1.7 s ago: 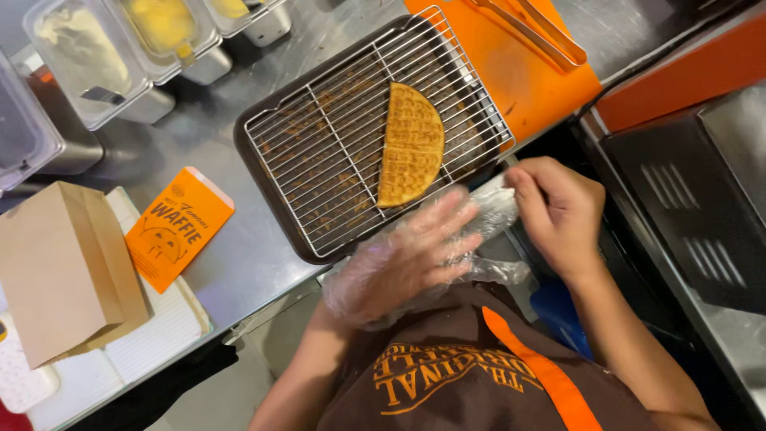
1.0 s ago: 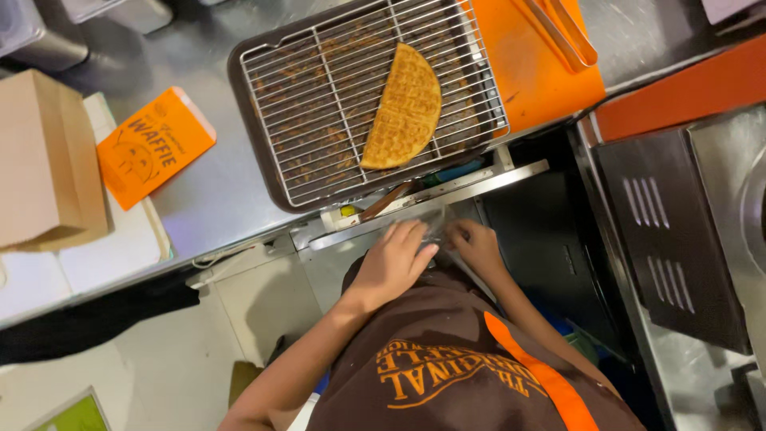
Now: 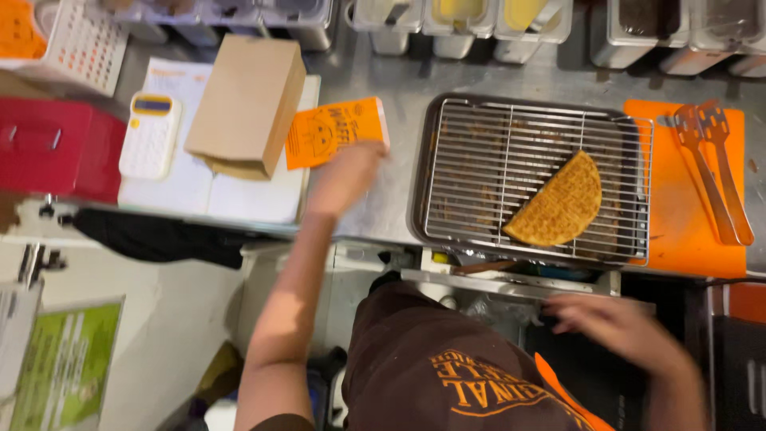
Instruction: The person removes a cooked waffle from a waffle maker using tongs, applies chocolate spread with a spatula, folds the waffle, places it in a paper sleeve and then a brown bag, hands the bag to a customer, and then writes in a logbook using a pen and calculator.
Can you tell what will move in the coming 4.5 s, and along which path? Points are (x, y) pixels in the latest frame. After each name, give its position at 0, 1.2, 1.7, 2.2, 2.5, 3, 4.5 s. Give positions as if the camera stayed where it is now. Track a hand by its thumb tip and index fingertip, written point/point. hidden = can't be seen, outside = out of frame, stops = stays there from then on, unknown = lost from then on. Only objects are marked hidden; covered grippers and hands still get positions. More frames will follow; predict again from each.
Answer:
folded half-moon waffle: (559, 205) (559, 205) (559, 205) (559, 205) (559, 205) (559, 205) (510, 185)
orange paper waffle sleeve: (336, 131) (391, 157) (398, 172) (479, 211) (479, 188) (432, 141) (428, 121)
metal tongs: (715, 170) (547, 166) (524, 221) (518, 305) (519, 303) (640, 272) (512, 241)
left hand: (385, 176)/(396, 167) (401, 110)/(419, 125) (424, 146)/(421, 151) (377, 262)/(410, 69) (476, 170)/(481, 83) (417, 112)/(409, 74) (422, 117)/(428, 103)
right hand: (579, 312)/(563, 304) (600, 220)/(602, 198) (552, 244)/(561, 222) (531, 284)/(502, 269) (531, 301)/(508, 291) (685, 298)/(680, 305) (532, 275)/(525, 261)

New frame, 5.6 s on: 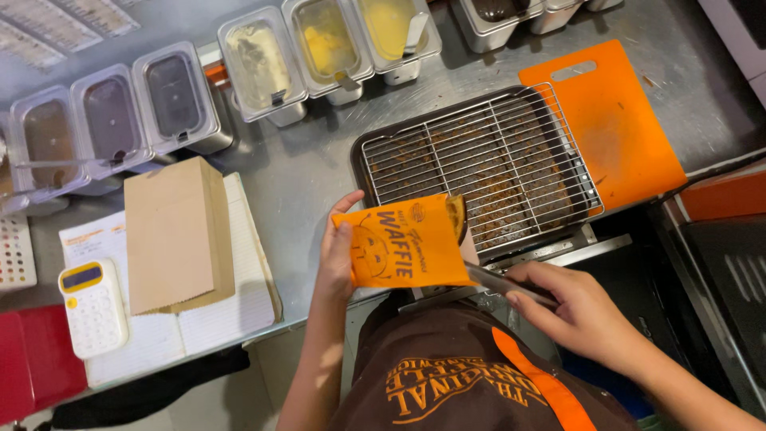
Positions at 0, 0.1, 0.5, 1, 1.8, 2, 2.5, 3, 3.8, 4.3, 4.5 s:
folded half-moon waffle: (455, 218) (454, 212) (464, 184) (364, 271) (322, 295) (312, 298) (236, 252) (235, 263) hidden hidden hidden
orange paper waffle sleeve: (403, 243) (402, 238) (402, 230) (306, 311) (265, 292) (256, 297) (216, 272) (215, 280) hidden hidden hidden
metal tongs: (493, 281) (492, 273) (504, 259) (398, 340) (297, 349) (286, 350) (234, 297) (225, 305) (220, 300) (229, 304) (250, 321)
brown paper bag: (178, 236) (178, 236) (178, 236) (190, 222) (197, 213) (193, 211) (204, 218) (208, 219) (211, 203) (208, 197) (206, 194)
left hand: (343, 218)/(353, 193) (347, 221)/(355, 196) (125, 347)/(113, 341) (153, 272)/(146, 273) (177, 291)/(171, 293) (177, 298)/(171, 296) (181, 293)/(170, 293) (186, 290)/(173, 293) (248, 236)/(263, 217) (249, 215)/(254, 211) (247, 217)/(253, 211)
right hand: (511, 296)/(509, 281) (512, 292)/(509, 279) (513, 274)/(500, 267) (400, 360)/(395, 353) (285, 380)/(287, 372) (265, 374)/(270, 365) (218, 332)/(229, 330) (210, 343)/(219, 336) (203, 327)/(221, 325) (212, 338)/(227, 325) (247, 367)/(254, 349)

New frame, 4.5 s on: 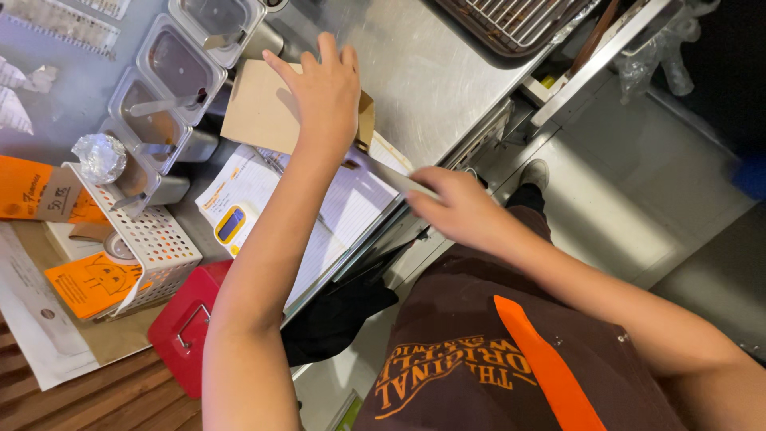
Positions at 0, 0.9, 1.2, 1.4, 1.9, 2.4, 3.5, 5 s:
metal tongs: (389, 175) outside stops
brown paper bag: (287, 110) (265, 101) (273, 83) (319, 30) (389, 5) (380, 12) outside hidden
left hand: (335, 81)/(338, 65) (308, 133)/(307, 133) (211, 92)/(214, 85) (227, 42)/(251, 45) outside/(340, 10) outside (281, 206)/(281, 192) (304, 219)/(300, 201)
right hand: (411, 196)/(408, 189) (369, 103)/(378, 98) (352, 60)/(352, 80) (416, 3)/(412, 25) outside (432, 59)/outside outside unknown

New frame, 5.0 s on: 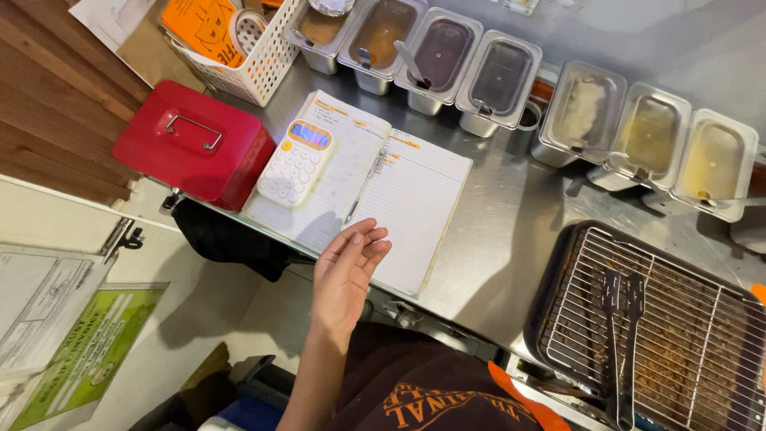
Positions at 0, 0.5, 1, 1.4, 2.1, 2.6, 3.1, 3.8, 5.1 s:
clear ballpoint pen: (365, 187) (365, 187) (365, 187) (365, 187) (365, 187) (374, 179) (276, 158) (279, 152) (340, 141)
left hand: (357, 236)/(370, 223) (357, 233)/(362, 213) (331, 192)/(342, 189) (325, 155)/(374, 174) (344, 172)/(343, 146) (365, 189)/(360, 191) (294, 152)/(309, 151) (302, 136)/(320, 141) (370, 126)/(359, 141)

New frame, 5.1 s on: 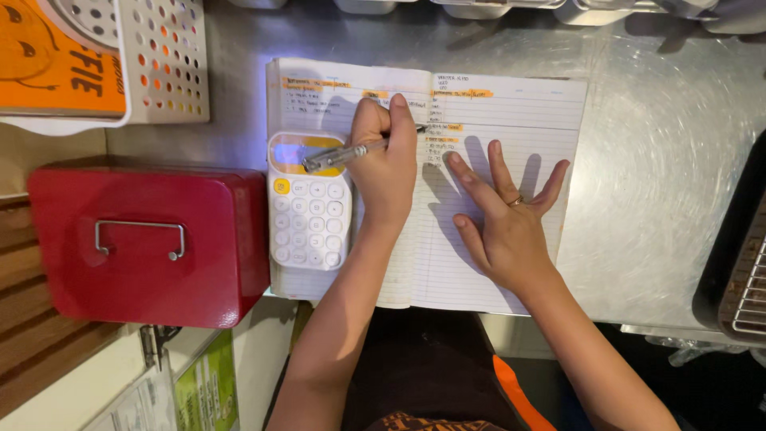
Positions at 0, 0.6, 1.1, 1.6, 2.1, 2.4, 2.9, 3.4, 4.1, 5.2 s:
clear ballpoint pen: (363, 148) (365, 138) (368, 134) (356, 142) (357, 142) (360, 137) (368, 134) (363, 130) (370, 119) (429, 194)
stack of orange paper sleeves: (57, 62) (57, 62) (57, 62) (57, 62) (57, 62) (57, 62) (57, 62) (57, 62) (57, 62) outside
left hand: (403, 99)/(394, 135) (401, 99)/(391, 137) (404, 102)/(391, 138) (395, 104)/(387, 139) (397, 103)/(386, 138) (401, 104)/(390, 141) (405, 105)/(392, 142) (406, 107)/(393, 140) (409, 109)/(398, 141) outside

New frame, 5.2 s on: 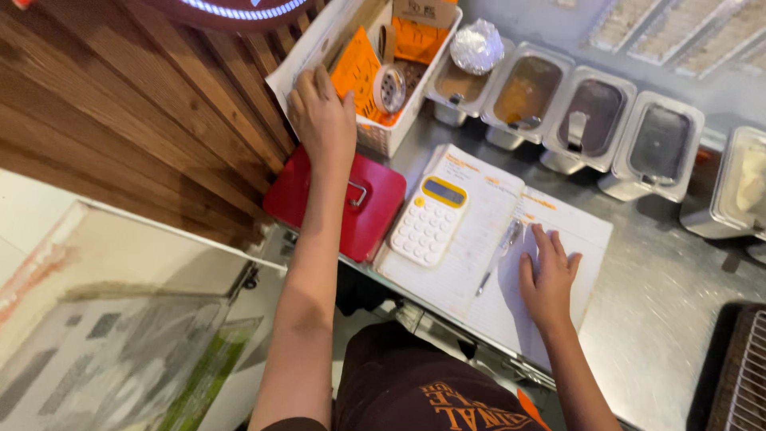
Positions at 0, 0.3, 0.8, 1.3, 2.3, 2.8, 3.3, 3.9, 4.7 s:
stack of orange paper sleeves: (358, 74) (360, 71) (362, 68) (373, 67) (542, 214) (609, 255) (588, 265) (357, 30) (370, 72)
roll of tape: (389, 90) (390, 89) (392, 89) (393, 88) (398, 65) stops
left hand: (349, 94)/(333, 73) (356, 90)/(350, 76) (357, 91)/(350, 88) (372, 91)/(366, 80) (501, 147)/(510, 112) (574, 220)/(580, 186) (542, 267)/(540, 246) (326, 59)/(324, 50) (365, 109)/(355, 84)
right hand: (524, 258)/(535, 228) (493, 223)/(500, 197) (401, 134)/(395, 114) (423, 169)/(417, 151) (572, 216)/(566, 201) (601, 269)/(629, 255) (581, 279)/(606, 254) (386, 108)/(376, 103) (440, 139)/(431, 125)

